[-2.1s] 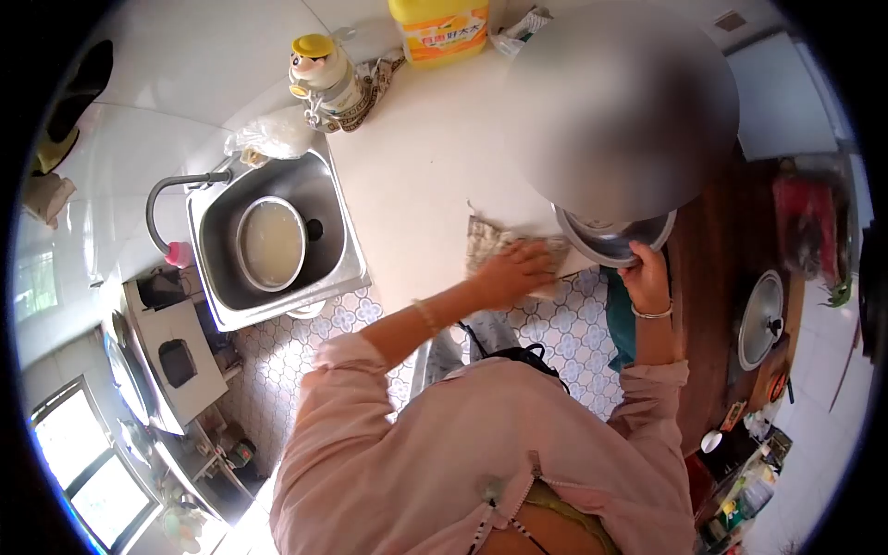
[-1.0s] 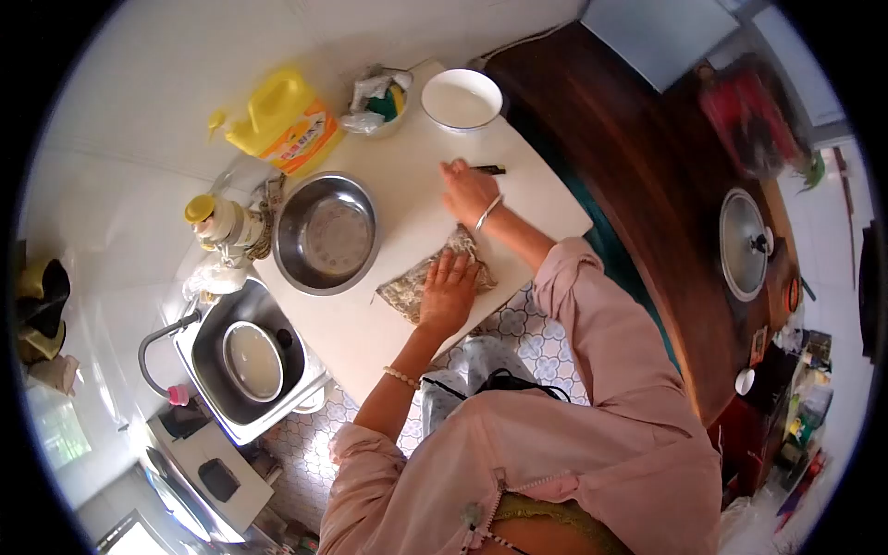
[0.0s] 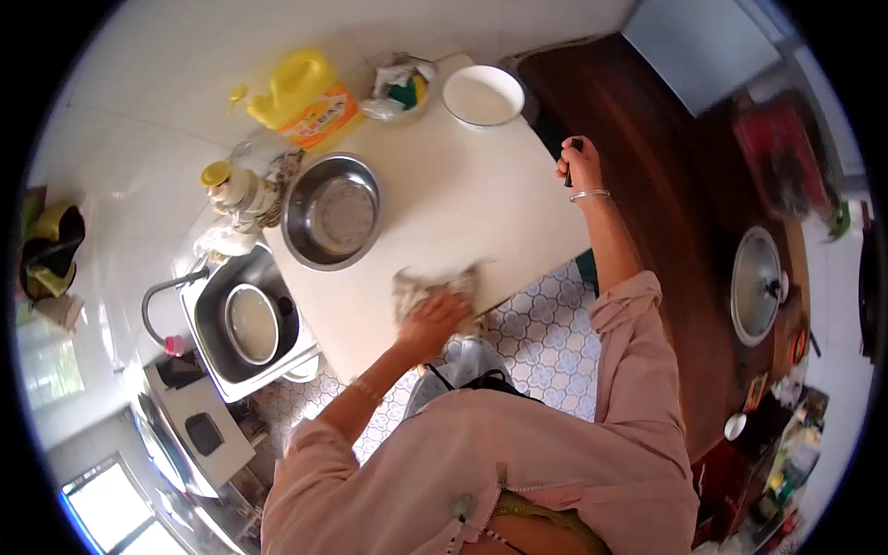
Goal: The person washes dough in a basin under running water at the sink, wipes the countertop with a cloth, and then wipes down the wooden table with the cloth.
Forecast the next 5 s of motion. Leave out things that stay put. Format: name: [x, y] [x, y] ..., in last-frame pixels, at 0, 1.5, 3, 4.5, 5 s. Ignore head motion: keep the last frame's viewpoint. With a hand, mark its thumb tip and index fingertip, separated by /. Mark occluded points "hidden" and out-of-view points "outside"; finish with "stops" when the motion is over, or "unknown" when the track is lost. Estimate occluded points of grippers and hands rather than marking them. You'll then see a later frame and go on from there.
beige patterned cloth: [434, 296] [329, 295] [280, 419] hidden hidden
black lighter: [573, 161] [422, 208] hidden hidden hidden
yellow-capped bottle with strap: [241, 191] [241, 191] [77, 236] [766, 540] [779, 512]
left hand: [451, 330]/[464, 304] [293, 286]/[281, 271] [118, 322]/[96, 299] [767, 538]/[767, 536] [778, 510]/[776, 509]
right hand: [563, 148]/[565, 143] [390, 175]/[397, 168] [549, 476]/[553, 463] outside outside

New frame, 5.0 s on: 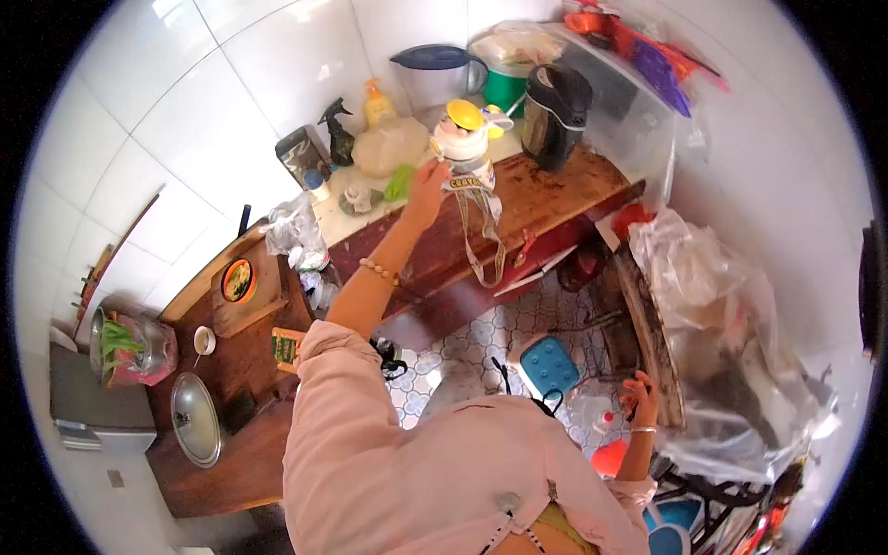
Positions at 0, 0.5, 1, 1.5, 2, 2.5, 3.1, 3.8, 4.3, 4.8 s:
yellow-capped bottle with strap: [463, 142] [462, 124] [449, 103] [452, 111] stops
clear bag of grain: [390, 146] [390, 146] [390, 146] [391, 143] [392, 150] [359, 140] [385, 155] [555, 195] [639, 234] [785, 297]
left hand: [443, 167]/[447, 174] [452, 141]/[455, 148] [443, 120]/[448, 123] [409, 123]/[402, 124] [385, 128]/[379, 125] [343, 116]/[345, 112] [383, 101]/[381, 103] [575, 146]/[572, 148] [679, 203]/[672, 203] [816, 279]/[812, 278]
right hand: [640, 382]/[639, 375] [631, 321]/[629, 319] [616, 296]/[614, 297] [596, 273]/[595, 275] [581, 254]/[582, 257] [541, 209]/[547, 205] [475, 193]/[478, 167] [596, 289]/[598, 272] [618, 443]/[621, 443] [570, 518]/[569, 515]

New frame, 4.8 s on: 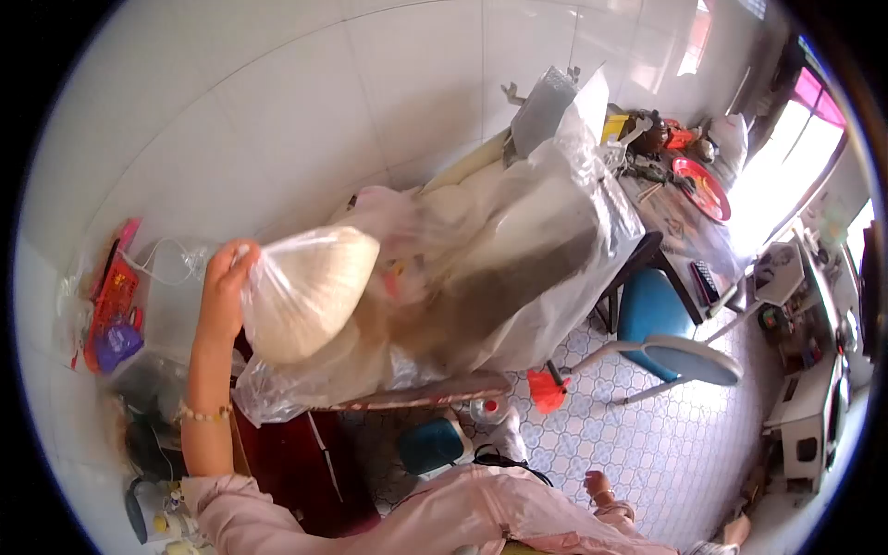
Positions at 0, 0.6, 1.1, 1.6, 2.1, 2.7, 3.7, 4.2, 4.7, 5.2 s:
large clear plastic sheet: [465, 271] [533, 223] [523, 237] [508, 251] [522, 196] [517, 250] [412, 304] [412, 304] hidden hidden
left hand: [253, 249]/[256, 257] [544, 109]/[544, 111] [541, 153]/[541, 153] [504, 192]/[497, 193] [463, 15]/[458, 17] [486, 78]/[486, 86] [390, 532]/[391, 526] outside outside outside
right hand: [584, 478]/[583, 475] [604, 474]/[604, 474] [608, 462]/[608, 461] [619, 449]/[617, 448] [661, 346]/[660, 337] [647, 391]/[646, 380] [520, 428]/[506, 423] outside outside outside

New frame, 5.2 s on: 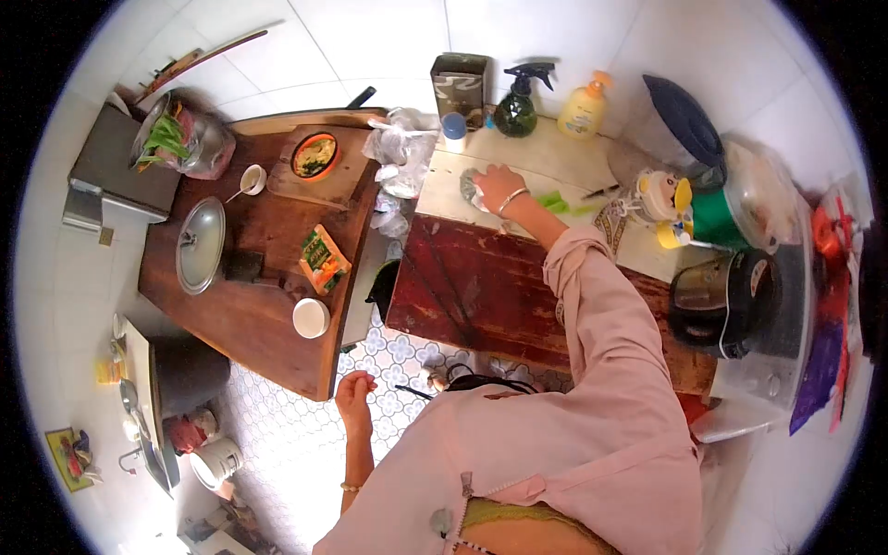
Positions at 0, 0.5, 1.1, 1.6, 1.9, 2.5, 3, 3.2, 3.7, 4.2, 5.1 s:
small knotted plastic bag: [479, 189] [456, 57] [448, 61] hidden hidden hidden hidden hidden hidden hidden hidden
small green plastic bag: [555, 203] [555, 203] [555, 203] [524, 209] [492, 244] [480, 161] [496, 144] [489, 144] [436, 196] hidden hidden
left hand: [363, 378]/[366, 375] [348, 392]/[351, 388] [351, 398]/[353, 394] [344, 387]/[346, 382] [347, 391]/[349, 386] [350, 398]/[353, 393] [350, 399]/[353, 394] [349, 407]/[351, 401] [336, 435]/[337, 428] [279, 508]/[279, 504] [198, 495]/[199, 493]
right hand: [486, 196]/[480, 179] [471, 48]/[466, 39] [468, 71]/[463, 57] [540, 205]/[535, 199] [508, 236]/[503, 228] [495, 159]/[492, 153] [507, 153]/[499, 134] [504, 145]/[491, 122] [415, 221]/[394, 201] [292, 434]/[281, 429] [166, 433]/[163, 433]

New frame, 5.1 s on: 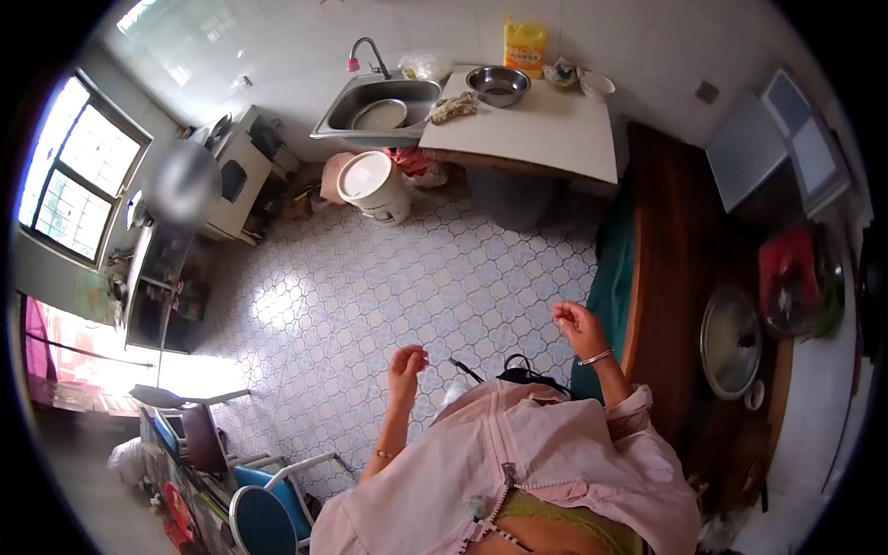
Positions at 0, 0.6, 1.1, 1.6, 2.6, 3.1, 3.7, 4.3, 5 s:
beige patterned cloth: [452, 107] [452, 107] [468, 74] [507, 116] [612, 270] [676, 366] [659, 381] [627, 479] [624, 473]
cleaver: [699, 419] [699, 419] [699, 419] [699, 419] [699, 419] [699, 419] [699, 419] [699, 419] [685, 407]
left hand: [418, 353]/[420, 349] [435, 112]/[439, 105] [472, 73]/[476, 68] [457, 87]/[461, 80] [624, 265]/[633, 265] [681, 376]/[686, 377] [669, 389]/[674, 389] [646, 487]/[651, 489] [657, 442]/[658, 442]
right hand: [561, 324]/[557, 309] [549, 216]/[552, 212] [516, 206]/[525, 212] [507, 232]/[514, 238] [501, 435]/[508, 436] [497, 450]/[495, 453] [535, 539]/[536, 537] [645, 525]/[644, 524] [649, 517]/[649, 517]

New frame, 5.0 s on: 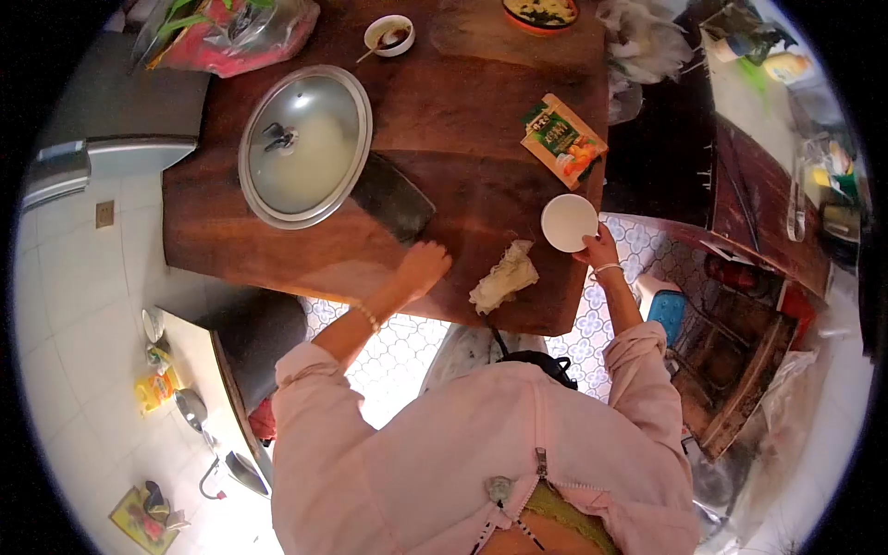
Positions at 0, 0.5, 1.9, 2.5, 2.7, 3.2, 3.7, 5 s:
beige patterned cloth: [504, 277] [504, 277] [466, 153] [504, 220] [519, 249] [589, 156] [501, 374] [493, 449]
cleaver: [397, 203] [355, 244] [347, 244] stops
small empty white bowl: [569, 222] [471, 230] [420, 233] stops
orange and green seasoning packet: [563, 140] [563, 140] [590, 136] [696, 178] [761, 210] [794, 228] [774, 86] [782, 201]
left hand: [438, 270]/[441, 263] [355, 312]/[356, 306] [477, 150]/[481, 130] [582, 291]/[594, 281] [536, 249]/[547, 233] [609, 172]/[619, 151] [522, 376]/[524, 359] [470, 455]/[466, 443]
right hand: [582, 234]/[587, 220] [490, 236]/[494, 217] [613, 149]/[610, 142] [706, 206]/[708, 194] [767, 236]/[769, 224] [799, 251]/[802, 242] [777, 105]/[773, 100] [587, 245]/[579, 234]

